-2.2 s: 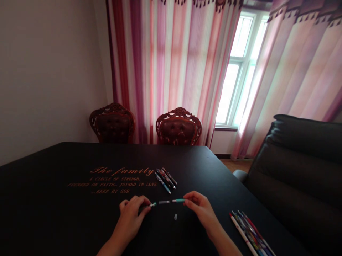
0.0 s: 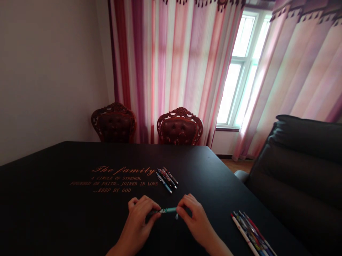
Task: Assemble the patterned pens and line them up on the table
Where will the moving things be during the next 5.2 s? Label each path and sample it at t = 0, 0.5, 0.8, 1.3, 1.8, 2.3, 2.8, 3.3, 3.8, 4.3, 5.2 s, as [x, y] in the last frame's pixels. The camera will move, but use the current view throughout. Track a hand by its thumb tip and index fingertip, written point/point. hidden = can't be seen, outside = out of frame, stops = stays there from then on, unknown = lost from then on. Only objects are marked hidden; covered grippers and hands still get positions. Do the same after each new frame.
green patterned pen barrel: [156, 213] [157, 213] [155, 205] [158, 211] [156, 210] [156, 209] [157, 205] [157, 204] [158, 207] [157, 209] [161, 210]
green pen grip with refill: [172, 210] [172, 212] [167, 201] [170, 209] [170, 208] [171, 207] [170, 201] [169, 199] [172, 204] [171, 206] [173, 211]
left hand: [159, 213]/[161, 212] [158, 214]/[162, 214] [154, 208]/[156, 207] [160, 214]/[160, 211] [141, 193]/[155, 190] [136, 188]/[153, 187] [155, 201]/[152, 208] [156, 200]/[152, 207] [158, 202]/[155, 210] [159, 209]/[158, 210] [160, 212]/[161, 207]
right hand: [177, 206]/[179, 214] [179, 200]/[181, 225] [183, 199]/[182, 211] [175, 208]/[176, 208] [175, 209]/[175, 210] [177, 207]/[176, 209] [177, 208]/[177, 201] [183, 198]/[183, 203] [179, 203]/[178, 201] [178, 206]/[177, 206] [176, 211]/[176, 212]

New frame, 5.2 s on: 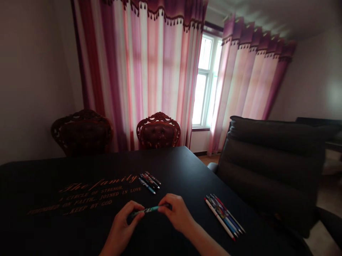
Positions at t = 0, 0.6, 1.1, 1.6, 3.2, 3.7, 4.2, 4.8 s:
green patterned pen barrel: [145, 211] [228, 205] [222, 201] stops
green pen grip with refill: [157, 208] [238, 216] [238, 220] hidden hidden hidden hidden hidden
blue patterned pen barrel: [146, 185] [146, 185] [146, 185] [146, 185] [145, 217] [145, 216] [145, 218] [138, 214]
blue pen grip: [152, 191] [152, 191] [152, 191] [152, 191] [154, 211] [154, 212] [155, 214] [165, 202]
right hand: [160, 208]/[159, 208] [244, 218]/[242, 219] [241, 216]/[239, 215] [153, 199]/[155, 191] [158, 207]/[161, 214] [159, 210]/[160, 212] [160, 212]/[159, 209] [168, 200]/[168, 202]

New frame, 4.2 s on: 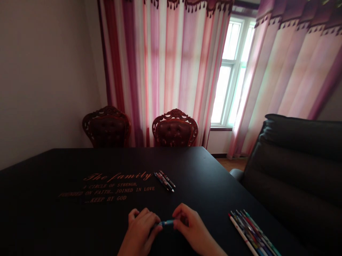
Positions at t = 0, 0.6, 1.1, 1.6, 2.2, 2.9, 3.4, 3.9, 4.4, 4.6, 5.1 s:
blue patterned pen barrel: [158, 225] [151, 218] [150, 217] [150, 217] [147, 216] [142, 216] stops
blue pen grip: [169, 223] [181, 210] [180, 212] [175, 218] [178, 210] [171, 229] [169, 236] [168, 238] [166, 227] [163, 227] [162, 230]
pen ink refill: hidden [168, 214] [166, 218] [161, 221] stops
white pen tip tube: hidden hidden hidden [182, 215] [180, 219] [176, 226] [175, 232] [175, 235] [174, 227] [172, 228] [168, 230]
left hand: [161, 226]/[161, 229] [150, 221]/[155, 221] [139, 219]/[155, 216] [148, 219]/[155, 215] [151, 226]/[157, 222] [164, 236]/[170, 227] [166, 242]/[169, 236] [167, 245]/[166, 239] [167, 230]/[165, 229] [167, 230]/[166, 227] [167, 233]/[167, 235]
right hand: [174, 221]/[174, 218] [183, 208]/[183, 211] [183, 208]/[183, 211] [180, 218]/[177, 217] [183, 209]/[181, 209] [173, 236]/[172, 226] [171, 245]/[172, 233] [168, 247]/[171, 235] [167, 228]/[169, 233] [168, 223]/[172, 242] [169, 222]/[175, 240]

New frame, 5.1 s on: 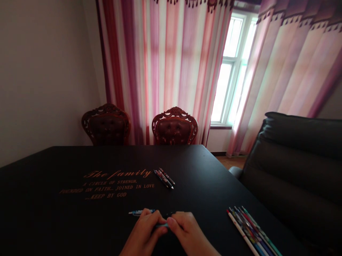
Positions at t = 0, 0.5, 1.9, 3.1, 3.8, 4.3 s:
blue pen grip: [161, 226] [142, 197] [160, 214] [164, 223] [165, 226] [179, 204]
white pen tip tube: [167, 225] [200, 183] [171, 210] [170, 220] [179, 209] [185, 203]
left hand: [166, 229]/[166, 231] [141, 198]/[143, 199] [157, 216]/[158, 218] [162, 227]/[161, 228] [164, 230]/[164, 231] [150, 222]/[154, 220]
right hand: [168, 218]/[174, 235] [203, 186]/[200, 194] [180, 213]/[178, 212] [172, 220]/[173, 220] [171, 227]/[171, 225] [182, 206]/[182, 204]

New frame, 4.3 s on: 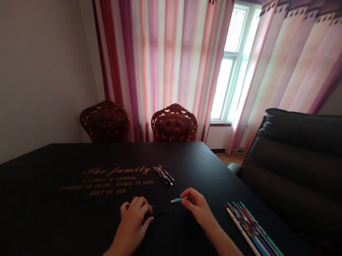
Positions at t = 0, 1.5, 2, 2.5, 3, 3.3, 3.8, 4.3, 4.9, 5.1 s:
blue patterned pen barrel: [150, 207] [146, 208] [146, 205] [149, 207] [151, 206] [152, 207] [155, 210] stops
blue pen grip: [178, 200] [174, 204] [180, 198] [178, 199] [178, 199] [177, 200] [171, 205] [172, 210] [171, 209] [170, 208]
pen ink refill: [162, 213] [160, 210] [165, 203] [165, 203] [165, 202] [166, 203] hidden hidden hidden hidden
white pen tip tube: [184, 198] [180, 202] [186, 197] [185, 198] [184, 198] [184, 199] [178, 204] hidden hidden hidden
left hand: [149, 218]/[153, 216] [152, 213]/[153, 204] [143, 208]/[146, 207] [146, 210]/[149, 210] [149, 210]/[151, 210] [151, 210]/[151, 210] [154, 213]/[155, 212] stops
right hand: [181, 202]/[181, 200] [179, 202]/[178, 201] [184, 196]/[184, 196] [183, 197]/[182, 197] [182, 198]/[182, 197] [181, 201]/[181, 198] [176, 208]/[175, 203] [177, 199]/[178, 220] [175, 203]/[177, 217] [174, 206]/[176, 216]

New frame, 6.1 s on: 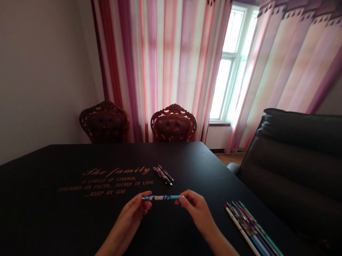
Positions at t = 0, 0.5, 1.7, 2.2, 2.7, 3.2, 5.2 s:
blue patterned pen barrel: [157, 198] [158, 201] [203, 175] [258, 222] [250, 211] stops
blue pen grip: [175, 197] [175, 199] [221, 189] [275, 242] hidden hidden hidden
left hand: [143, 194]/[151, 193] [145, 201]/[149, 197] [145, 197]/[150, 199] [146, 198]/[151, 200] [148, 198]/[153, 204] [145, 198]/[153, 206] unknown
right hand: [180, 197]/[178, 203] [180, 200]/[177, 203] [228, 194]/[226, 196] [282, 248]/[281, 251] [267, 237]/[265, 234] [175, 191]/[173, 187] unknown

